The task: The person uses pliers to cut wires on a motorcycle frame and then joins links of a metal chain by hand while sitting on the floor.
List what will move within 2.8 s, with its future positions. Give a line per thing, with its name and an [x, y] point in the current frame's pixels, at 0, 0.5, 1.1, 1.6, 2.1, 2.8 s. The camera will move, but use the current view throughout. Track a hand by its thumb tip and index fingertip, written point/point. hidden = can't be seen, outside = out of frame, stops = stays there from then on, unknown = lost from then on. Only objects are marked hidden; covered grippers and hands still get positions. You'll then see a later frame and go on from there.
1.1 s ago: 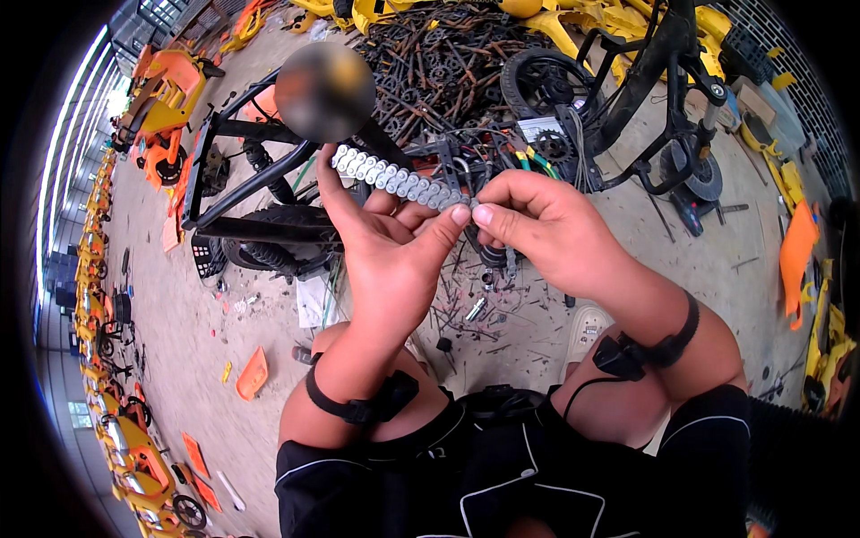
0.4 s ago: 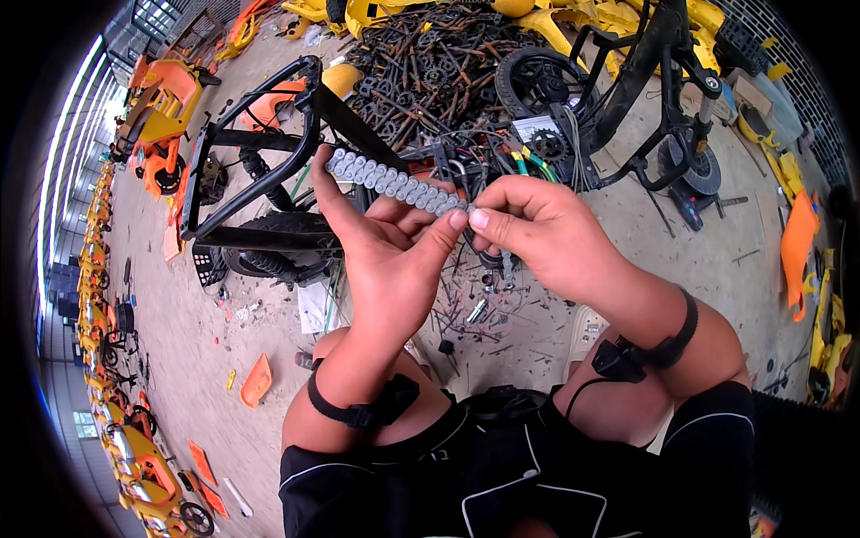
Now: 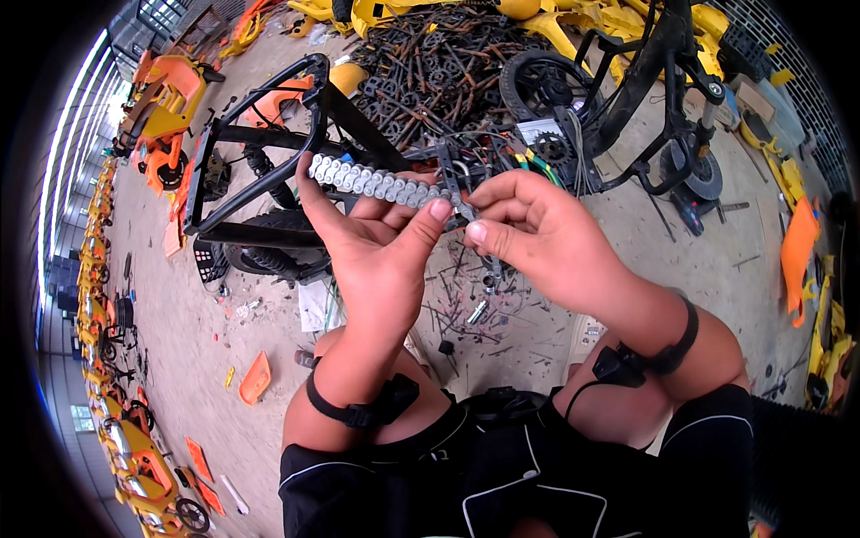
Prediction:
left hand: [441, 204]/[316, 160] [444, 206]/[327, 164] [443, 205]/[321, 168] [422, 197]/[310, 166] stops
right hand: [473, 220]/[472, 216] [474, 222]/[475, 203] [468, 215]/[474, 198] [474, 222]/[465, 192] [472, 202]/[473, 187] [476, 208]/[473, 178]

